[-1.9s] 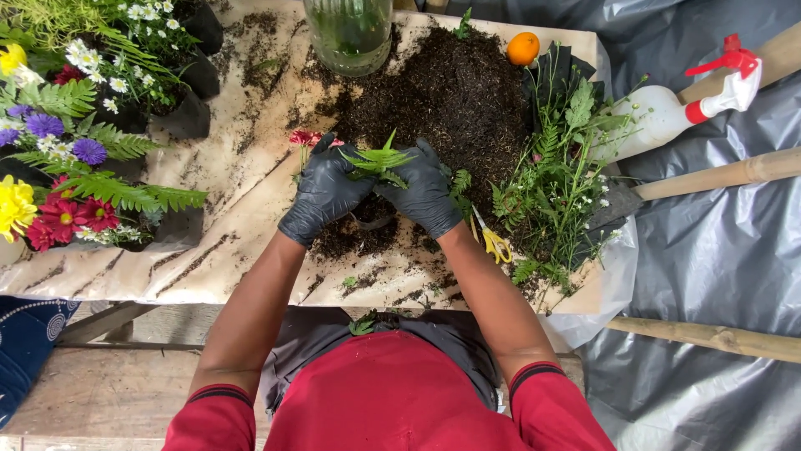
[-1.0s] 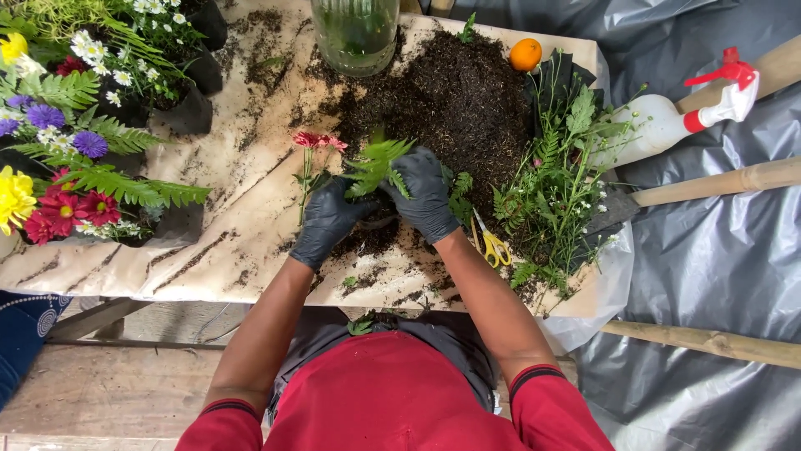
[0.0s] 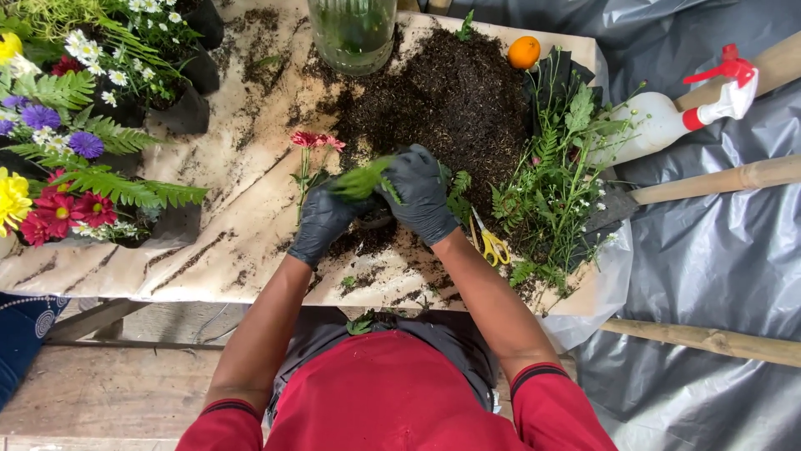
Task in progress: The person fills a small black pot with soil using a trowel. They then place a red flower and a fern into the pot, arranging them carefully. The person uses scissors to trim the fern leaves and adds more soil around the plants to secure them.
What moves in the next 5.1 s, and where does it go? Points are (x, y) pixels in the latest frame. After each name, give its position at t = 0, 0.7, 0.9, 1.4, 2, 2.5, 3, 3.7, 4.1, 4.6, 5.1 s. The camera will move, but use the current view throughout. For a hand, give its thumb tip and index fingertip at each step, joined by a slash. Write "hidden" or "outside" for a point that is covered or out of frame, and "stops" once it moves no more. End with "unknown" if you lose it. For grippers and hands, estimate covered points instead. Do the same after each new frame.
green fern frond: (365, 179) (367, 165) (374, 175) (376, 158) (372, 172) (372, 165) (366, 163) (365, 158) (372, 159) (376, 176) (364, 159)
left hand: (384, 192)/(366, 176) (382, 202)/(362, 183) (378, 193)/(360, 170) (382, 189)/(368, 174) (391, 181)/(380, 166) (382, 190)/(370, 178) (382, 178)/(369, 167) (389, 193)/(371, 181) (372, 180)/(367, 177) (370, 187)/(366, 171) (380, 199)/(374, 181)
right hand: (367, 179)/(384, 149) (363, 184)/(374, 159) (366, 189)/(381, 162) (357, 185)/(368, 159) (362, 196)/(372, 158) (364, 181)/(369, 169) (364, 182)/(369, 169) (378, 182)/(384, 157) (381, 178)/(386, 157) (401, 204)/(393, 195) (404, 212)/(391, 186)

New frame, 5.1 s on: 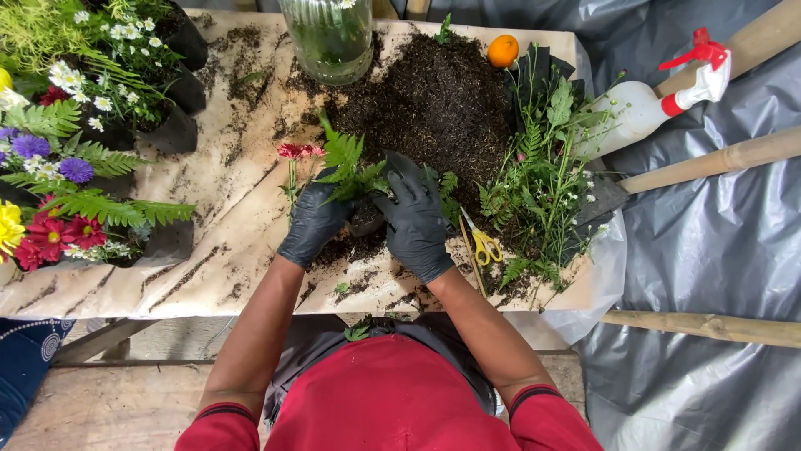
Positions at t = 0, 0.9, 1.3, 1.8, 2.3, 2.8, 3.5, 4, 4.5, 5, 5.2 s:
green fern frond: (347, 167) (344, 167) (357, 177) (345, 168) (339, 178) (339, 178) (339, 178) (350, 186) (346, 184) (348, 188) (353, 192)
black garden trowel: (408, 173) (408, 173) (408, 173) (408, 173) (410, 183) (411, 184) (428, 197) (430, 188) (438, 173) (441, 182) (428, 163)
left hand: (366, 205)/(359, 188) (367, 198)/(342, 183) (351, 198)/(342, 174) (373, 194)/(357, 172) (351, 208)/(327, 194) (383, 232)/(346, 197) (376, 235)/(351, 196) (385, 221)/(362, 178) (375, 215)/(355, 191) (365, 202)/(349, 184) (366, 198)/(352, 178)
right hand: (389, 216)/(375, 192) (391, 215)/(391, 198) (390, 216)/(385, 212) (424, 215)/(429, 193) (429, 226)/(439, 205) (437, 225)/(448, 208) (445, 231)/(454, 211) (450, 229)/(457, 210) (492, 214)/(485, 205) (459, 217)/(460, 198) (444, 201)/(445, 183)

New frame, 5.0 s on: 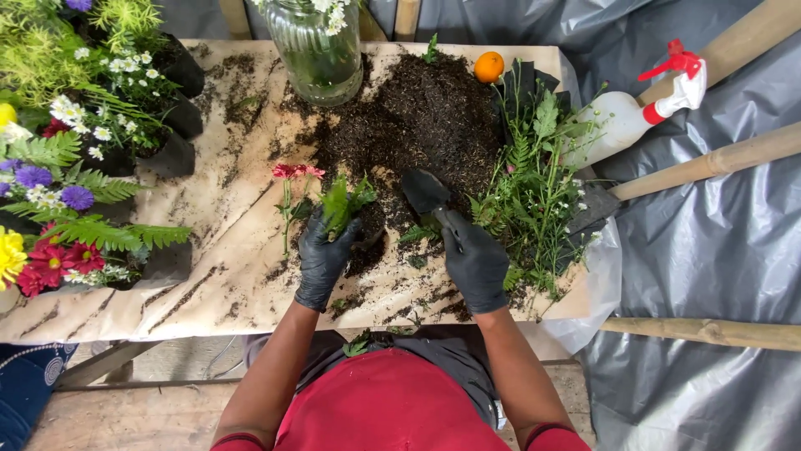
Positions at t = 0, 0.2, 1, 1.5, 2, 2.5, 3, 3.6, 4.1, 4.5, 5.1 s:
green fern frond: (339, 204) (344, 208) (348, 212) (351, 221) (343, 212) (345, 218) (359, 226) (360, 229) (337, 202) (334, 203) (332, 197)
black garden trowel: (428, 195) (416, 178) (405, 179) (413, 158) (411, 173) (409, 206) (412, 153) (392, 175) (415, 172) (413, 181) (413, 181)
left hand: (356, 217)/(340, 200) (356, 213)/(342, 195) (357, 214)/(349, 199) (357, 222)/(353, 205) (358, 215)/(349, 199) (360, 214)/(353, 201) (362, 223)/(360, 207) (359, 234)/(355, 209) (368, 220)/(349, 206) (366, 218)/(351, 202) (361, 208)/(350, 197)
right hand: (449, 229)/(449, 210) (435, 214)/(435, 196) (458, 211)/(455, 195) (437, 198)/(434, 177) (458, 206)/(453, 190) (464, 237)/(459, 217) (444, 182)/(440, 162) (446, 185)/(438, 169) (449, 202)/(449, 183) (396, 230)/(370, 218) (392, 229)/(367, 206)

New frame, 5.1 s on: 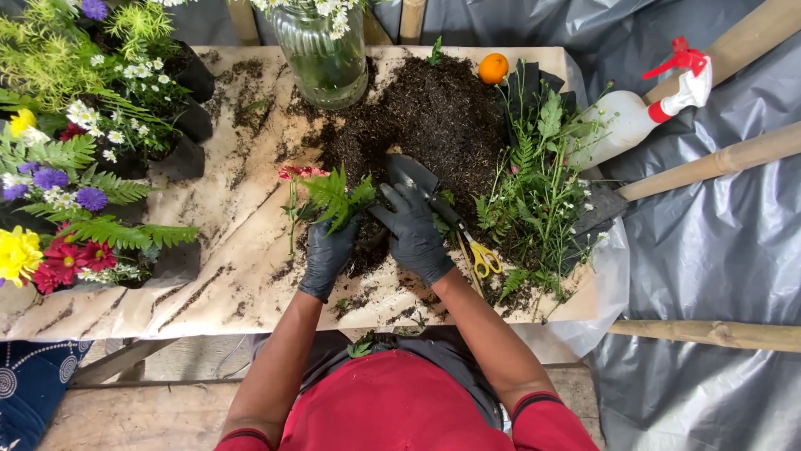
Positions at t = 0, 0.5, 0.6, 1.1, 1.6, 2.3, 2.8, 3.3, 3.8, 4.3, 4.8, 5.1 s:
green fern frond: (335, 198) (353, 217) (347, 210) (339, 204) (343, 190) stops
left hand: (365, 209)/(354, 198) (363, 217)/(358, 195) (364, 226)/(357, 206) (365, 227)/(339, 227) (361, 225)/(344, 215) (353, 224)/(346, 220) (350, 242)/(334, 228) (363, 218)/(355, 223) (356, 222)/(352, 221) (341, 249)/(331, 234) stops
right hand: (395, 230)/(371, 207) (387, 225)/(362, 203) (389, 229)/(359, 206) (393, 233)/(381, 193) (379, 247)/(386, 211) (391, 246)/(385, 218) (391, 260)/(392, 227) (388, 247)/(369, 217) (400, 256)/(388, 230) (525, 261)/(522, 253) (535, 230)/(537, 230) (513, 214)/(519, 212)

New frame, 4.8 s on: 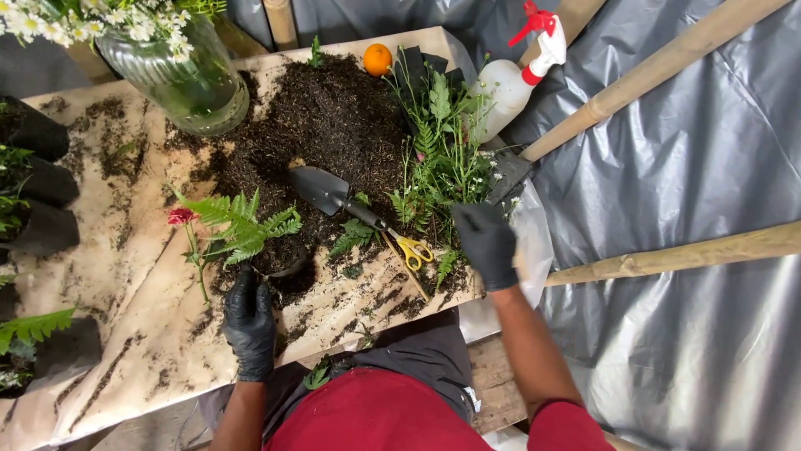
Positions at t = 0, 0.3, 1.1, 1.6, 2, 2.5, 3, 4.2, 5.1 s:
small red flower bud on a stem: (419, 157) (419, 157) (432, 160) (385, 209) (287, 244) (263, 247) (276, 259) (267, 255) (264, 251)
left hand: (264, 282)/(248, 270) (263, 282)/(248, 271) (263, 284)/(250, 273) (277, 291)/(267, 280) (255, 267)/(243, 262) (275, 270)/(258, 259) (262, 271)/(253, 265) (264, 255)/(266, 248) (271, 252)/(268, 257)
right hand: (452, 213)/(454, 212) (430, 202)/(435, 199) (436, 182)/(439, 177) (350, 241)/(348, 235) (257, 259)/(252, 256) (267, 256)/(267, 243) (266, 260)/(263, 250) (321, 264)/(310, 256) (322, 263)/(310, 256)

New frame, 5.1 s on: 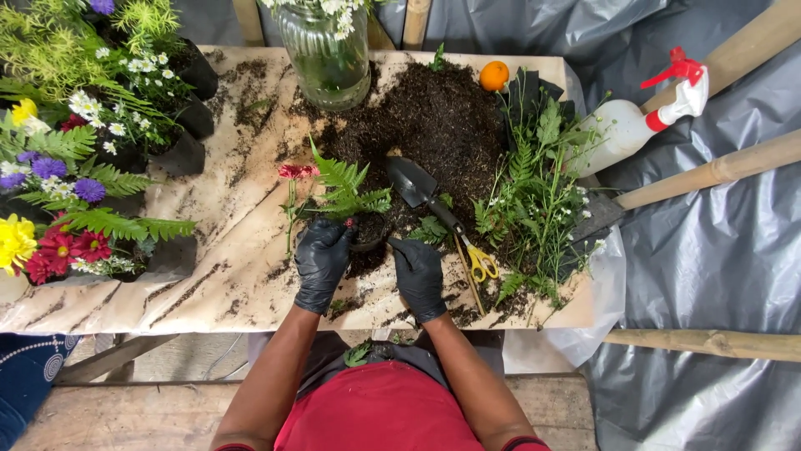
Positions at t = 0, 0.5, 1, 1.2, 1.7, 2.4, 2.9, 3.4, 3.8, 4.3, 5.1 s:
leafy green flower stems: (544, 158) (544, 158) (544, 158) (544, 158) (544, 158) (544, 158) (544, 158) (544, 158) (544, 158) (545, 169) (573, 157)
left hand: (357, 225)/(353, 228) (309, 220)/(283, 188) (343, 287)/(343, 276) (347, 285)/(351, 277) (353, 257)/(345, 236) (340, 272)/(338, 257) (340, 274)/(336, 261) stops
right hand: (396, 249)/(389, 238) (394, 249)/(388, 237) (390, 249)/(385, 241) (387, 250)/(383, 245) (394, 252)/(380, 237) (474, 245)/(470, 235) (476, 227)/(477, 238) (498, 252)/(498, 253) (513, 230)/(520, 233) (527, 234)/(546, 233) (573, 238)/(574, 244)

